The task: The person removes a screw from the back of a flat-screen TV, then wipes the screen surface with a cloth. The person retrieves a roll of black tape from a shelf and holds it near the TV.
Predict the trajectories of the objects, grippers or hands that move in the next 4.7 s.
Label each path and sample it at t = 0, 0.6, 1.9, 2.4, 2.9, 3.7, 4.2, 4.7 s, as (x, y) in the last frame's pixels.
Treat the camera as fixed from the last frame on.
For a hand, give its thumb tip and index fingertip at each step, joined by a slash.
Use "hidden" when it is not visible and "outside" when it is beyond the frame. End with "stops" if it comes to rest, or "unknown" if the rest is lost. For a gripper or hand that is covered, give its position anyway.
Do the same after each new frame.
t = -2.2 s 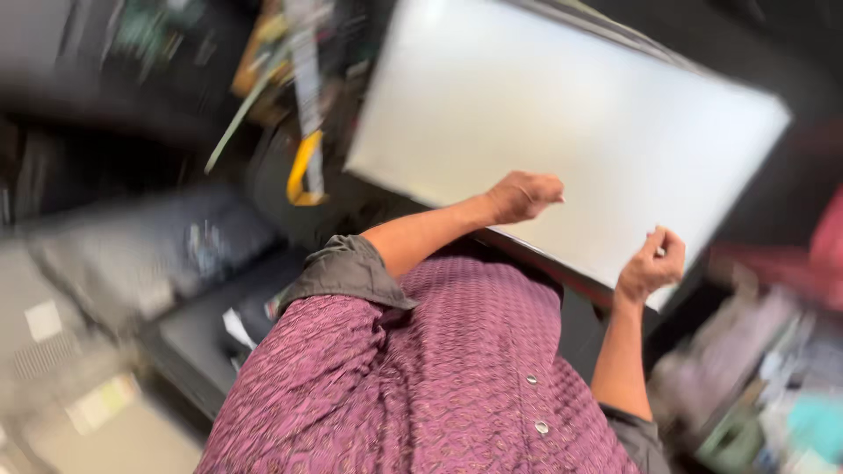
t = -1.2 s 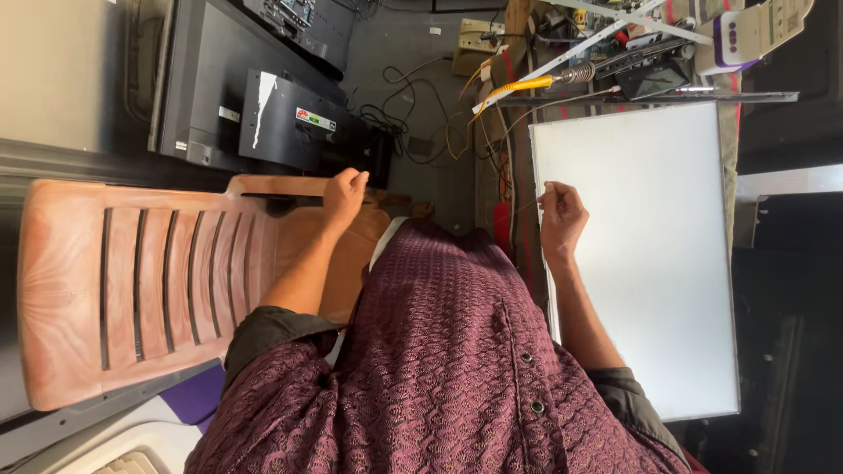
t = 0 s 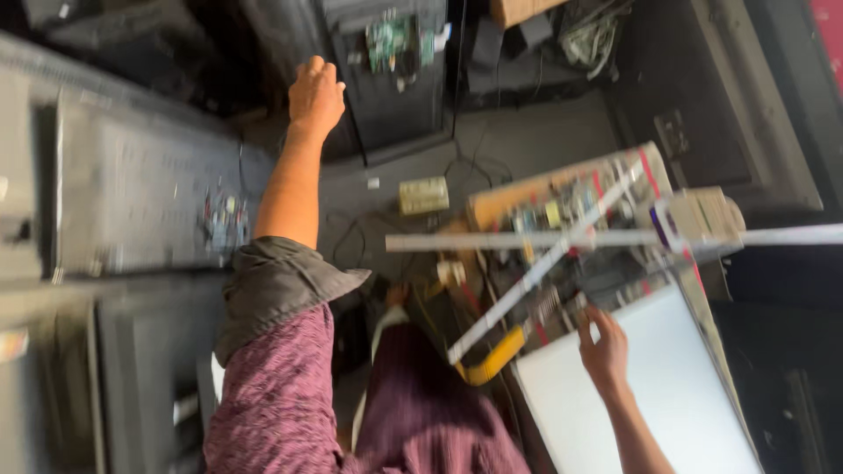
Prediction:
black rectangular TV bezel frame: hidden hidden hidden hidden outside (610, 463) outside outside
left hand: (345, 80)/(334, 69) (347, 28)/outside unknown
right hand: (582, 320)/(585, 313) (624, 317)/(627, 312) (597, 368)/(596, 360) (686, 465)/(678, 454) outside outside outside outside

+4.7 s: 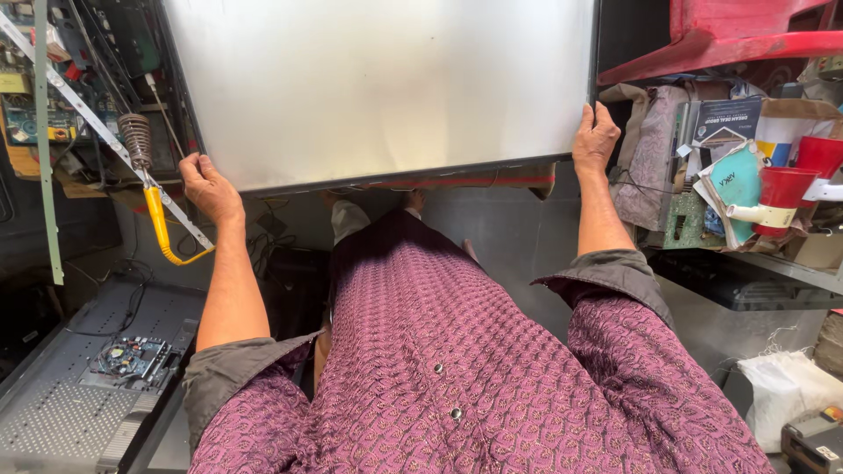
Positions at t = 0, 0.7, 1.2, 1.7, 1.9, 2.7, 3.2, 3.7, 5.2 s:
black rectangular TV bezel frame: (389, 72) (412, 77) (411, 83) (406, 87) (399, 78) (374, 99) (391, 43) (359, 27) (378, 40)
left hand: (199, 150)/(200, 151) (210, 189)/(212, 176) (209, 189)/(211, 177) (209, 172)/(214, 165) (206, 169)/(213, 162) (213, 185)/(219, 178) (198, 146)/(213, 153) (217, 129)/(225, 131) (215, 80)/(223, 85)
right hand: (588, 101)/(588, 99) (579, 117)/(580, 125) (589, 124)/(587, 128) (591, 110)/(583, 124) (592, 116)/(577, 127) (582, 148)/(570, 150) (315, 86)/(309, 74) (209, 118)/(218, 102) unknown

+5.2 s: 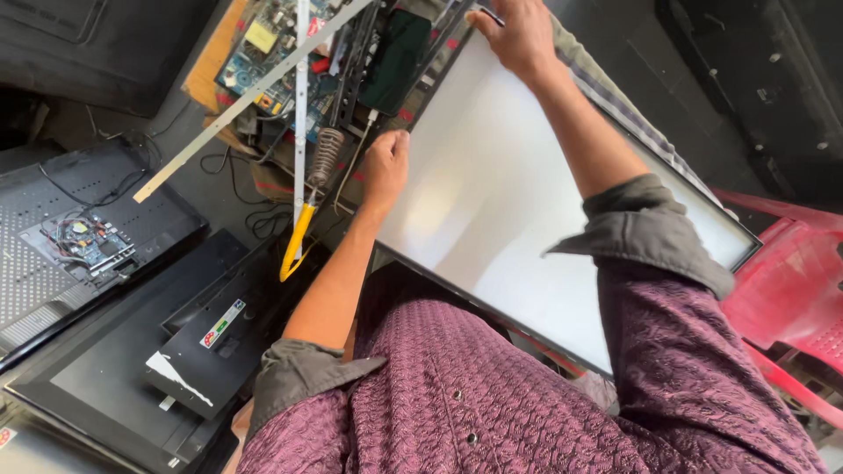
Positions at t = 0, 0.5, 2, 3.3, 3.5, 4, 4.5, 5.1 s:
left hand: (405, 134)/(403, 135) (402, 118)/(400, 126) (453, 44)/(452, 49) (487, 20)/(482, 27) (529, 59)/(516, 58) (531, 98)/(521, 97) (547, 112)/(532, 109) (586, 141)/(568, 139)

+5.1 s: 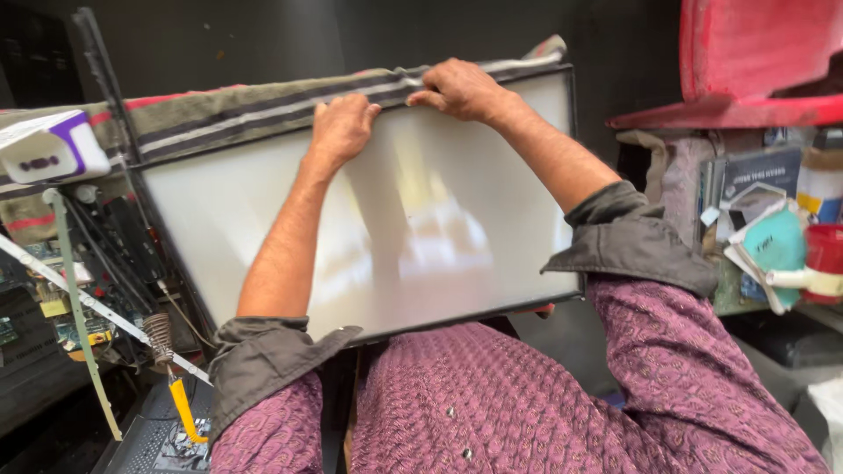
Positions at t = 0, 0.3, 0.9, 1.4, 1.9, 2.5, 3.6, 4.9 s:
left hand: (376, 107)/(367, 116) (395, 94)/(383, 112) (454, 84)/(436, 95) (484, 77)/(461, 91) (564, 65)/(533, 79) (570, 180)/(550, 172) (573, 157)/(556, 155) (445, 263)/(449, 264)
right hand: (410, 103)/(439, 100) (457, 68)/(482, 85) (537, 23)/(540, 56) (558, 52)/(548, 90) (559, 132)/(540, 150) (561, 222)/(551, 248) (569, 241)/(555, 258) (580, 232)/(561, 232)

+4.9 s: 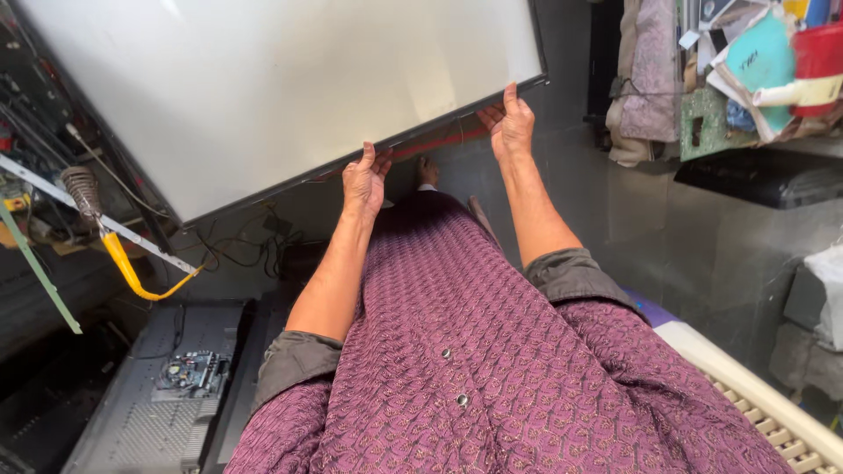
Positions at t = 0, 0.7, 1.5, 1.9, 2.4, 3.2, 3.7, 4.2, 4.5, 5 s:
left hand: (367, 134)/(375, 141) (378, 123)/(386, 130) (333, 136)/(353, 135) (312, 133)/(327, 134) (308, 126)/(325, 129) (231, 146)/(250, 154) (168, 178)/(208, 170) (180, 173)/(209, 168) (170, 182)/(196, 181) (172, 132)/(196, 144)
right hand: (514, 71)/(496, 82) (460, 87)/(453, 102) (399, 123)/(394, 132) (355, 120)/(356, 130) (345, 116)/(344, 128) (283, 131)/(287, 146) (261, 143)/(273, 159) (225, 151)/(236, 165) (244, 167)/(254, 191) (124, 126)/(119, 112)

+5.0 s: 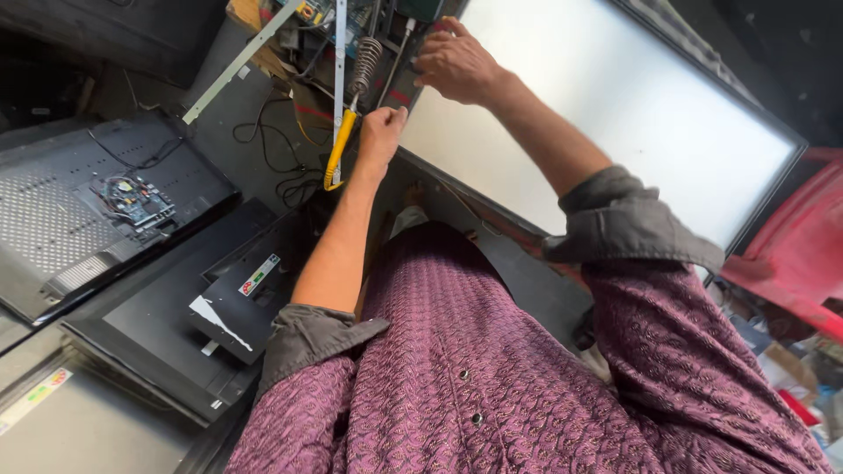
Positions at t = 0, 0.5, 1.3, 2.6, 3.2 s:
white flat-screen TV panel: (593, 132) (593, 132) (606, 147) (572, 68) outside
black rectangular TV bezel frame: (593, 132) (593, 132) (606, 147) (572, 68) outside
left hand: (408, 102)/(408, 121) (413, 113)/(411, 119) (450, 39)/(449, 41) outside outside
right hand: (408, 82)/(412, 69) (412, 103)/(425, 93) (723, 220)/(741, 226) (665, 181)/(642, 187) (720, 129)/(692, 151)

